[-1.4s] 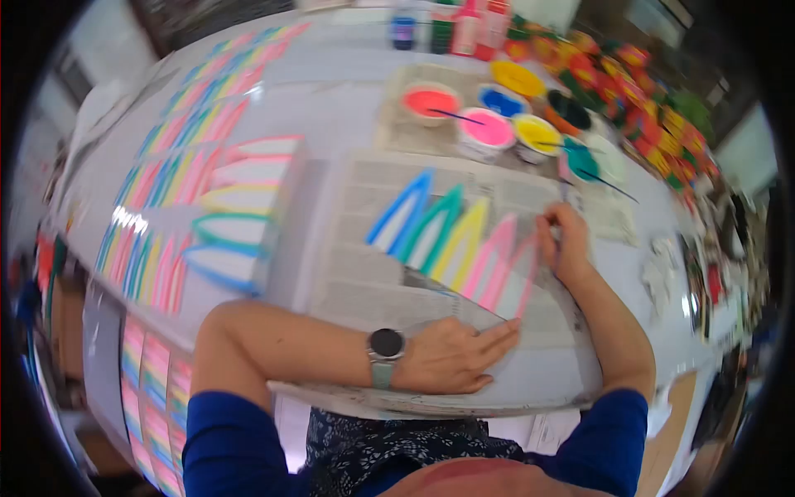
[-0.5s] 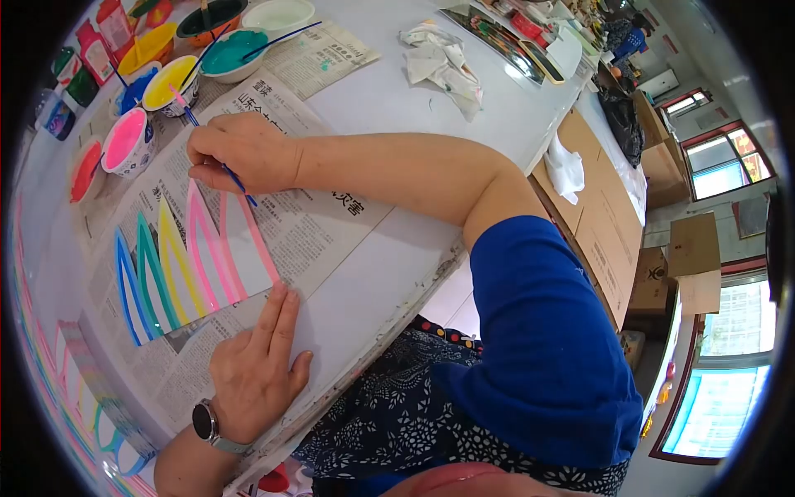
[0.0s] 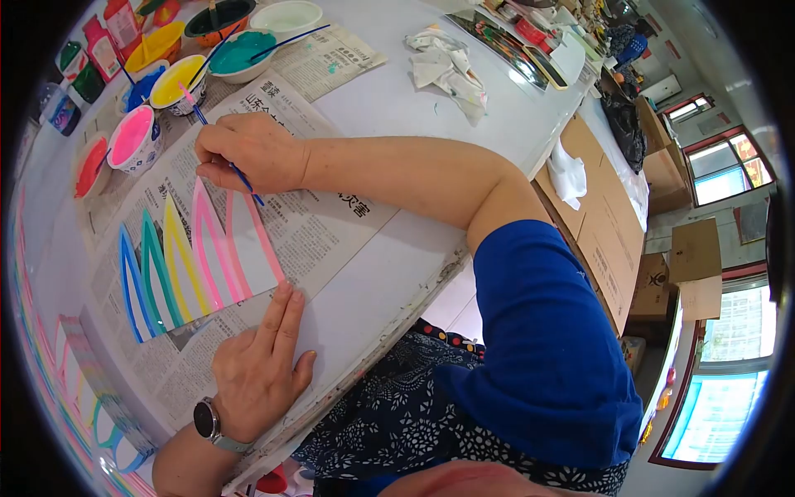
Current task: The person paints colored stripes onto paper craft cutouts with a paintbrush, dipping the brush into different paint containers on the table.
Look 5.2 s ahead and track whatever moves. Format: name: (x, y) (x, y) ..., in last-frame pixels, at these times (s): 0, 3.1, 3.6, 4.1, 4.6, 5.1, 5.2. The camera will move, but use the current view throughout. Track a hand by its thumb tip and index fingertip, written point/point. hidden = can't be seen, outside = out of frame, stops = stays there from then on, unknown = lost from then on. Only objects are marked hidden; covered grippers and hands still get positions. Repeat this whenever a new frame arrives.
blue paintbrush with pink tip: (222, 145) (222, 145) (222, 145) (221, 145) (221, 145) (297, 101) (334, 82)
left hand: (294, 362)/(296, 295) (294, 362)/(293, 297) (293, 363)/(293, 296) (294, 362)/(291, 296) (303, 359)/(295, 299) (349, 359)/(356, 313) (455, 360)/(472, 315)

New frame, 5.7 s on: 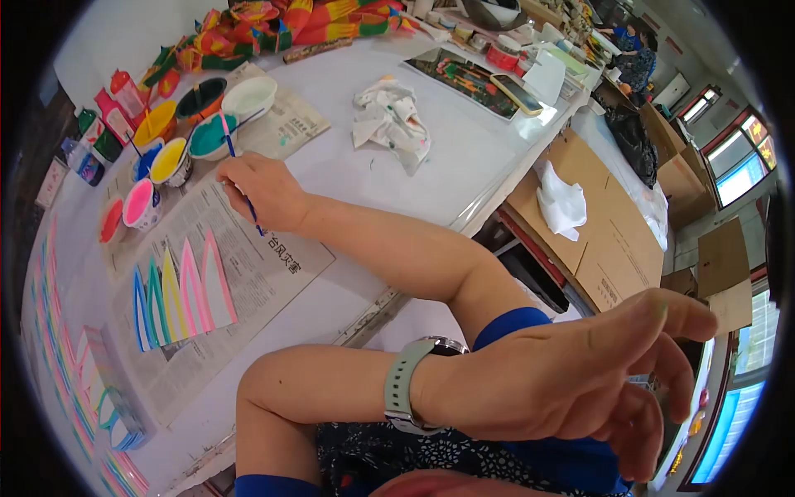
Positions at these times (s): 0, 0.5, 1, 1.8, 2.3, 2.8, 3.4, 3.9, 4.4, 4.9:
left hand: (661, 284)/(711, 339) (638, 323)/(690, 387) (636, 450)/(649, 484) outside/(530, 484) outside/(532, 496) outside unknown

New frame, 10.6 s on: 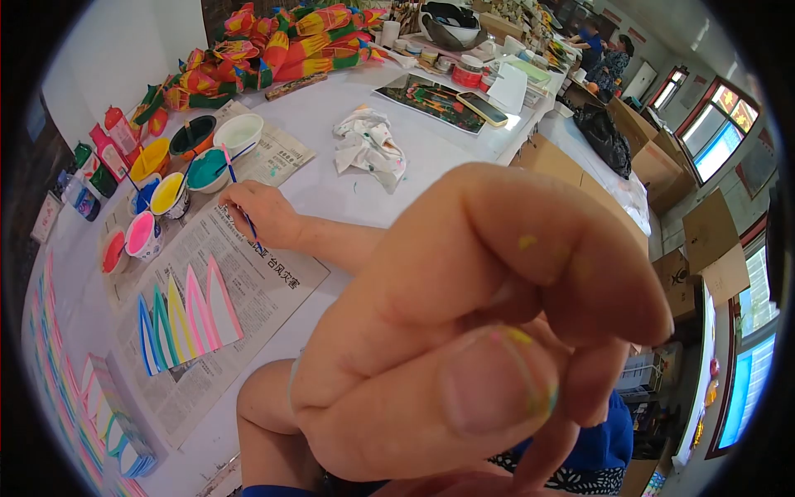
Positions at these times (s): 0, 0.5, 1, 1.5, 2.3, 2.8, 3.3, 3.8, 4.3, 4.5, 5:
blue paintbrush with pink tip: (241, 200) (241, 200) (240, 200) (239, 187) (237, 168) (242, 200) stops
left hand: (408, 336)/(523, 277) (376, 392)/(492, 311) (396, 374)/(480, 305) (398, 369)/(463, 302) (498, 112)/(549, 61) (129, 392)/(128, 382) (158, 416)/(149, 420) unknown

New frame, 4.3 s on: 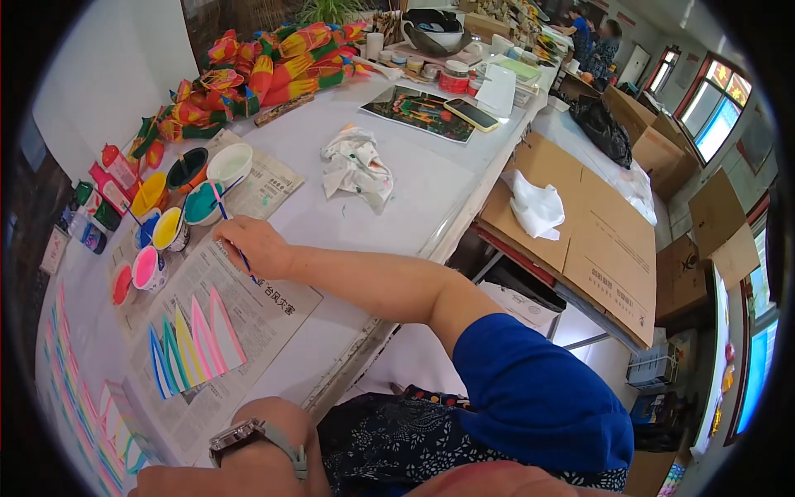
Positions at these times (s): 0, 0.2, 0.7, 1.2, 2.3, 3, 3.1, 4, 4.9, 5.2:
blue paintbrush with pink tip: (232, 234) (231, 234) (234, 232) (234, 233) (232, 233) (230, 234) (230, 235) hidden (245, 262) (244, 276)
right hand: (232, 252)/(221, 239) (232, 251)/(222, 240) (233, 252)/(222, 238) (233, 250)/(223, 238) (230, 249)/(223, 240) (229, 247)/(222, 239) (230, 248)/(222, 239) (234, 252)/(221, 239) (235, 280)/(226, 276) (232, 295)/(219, 292)

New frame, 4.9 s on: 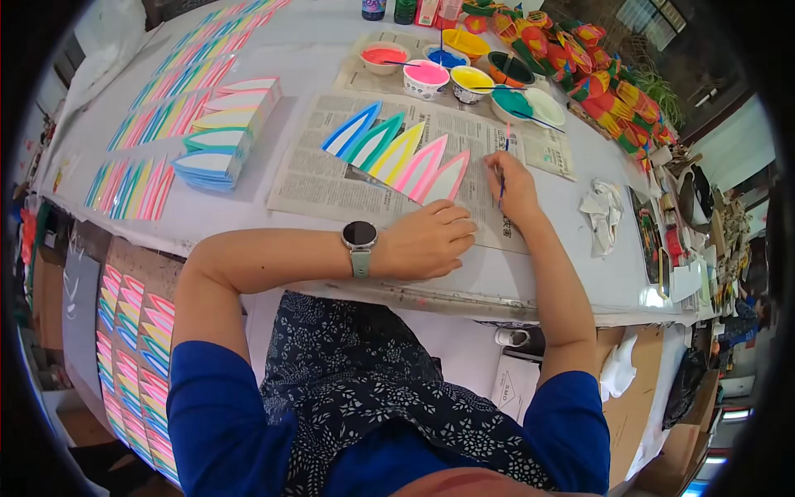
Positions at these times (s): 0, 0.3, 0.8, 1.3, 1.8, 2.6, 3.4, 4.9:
blue paintbrush with pink tip: (504, 170) (492, 172) (520, 147) (485, 55) (442, 63) hidden (417, 70) (417, 70)
blue paintbrush with red tip: (402, 63) (402, 63) (402, 63) (402, 63) (402, 63) hidden (397, 26) (453, 98)
left hand: (455, 264)/(464, 244) (444, 263)/(459, 234) (439, 260)/(443, 224) (440, 258)/(435, 231) (440, 256)/(437, 230) (436, 249)/(427, 227) (431, 240)/(432, 223) (428, 241)/(431, 221)
right hand: (494, 171)/(494, 161) (484, 175)/(483, 163) (510, 147)/(502, 136) (496, 44)/(490, 54) (461, 44)/(467, 51) (322, 89)/(319, 81) (383, 33)/(391, 37) (447, 96)/(441, 98)

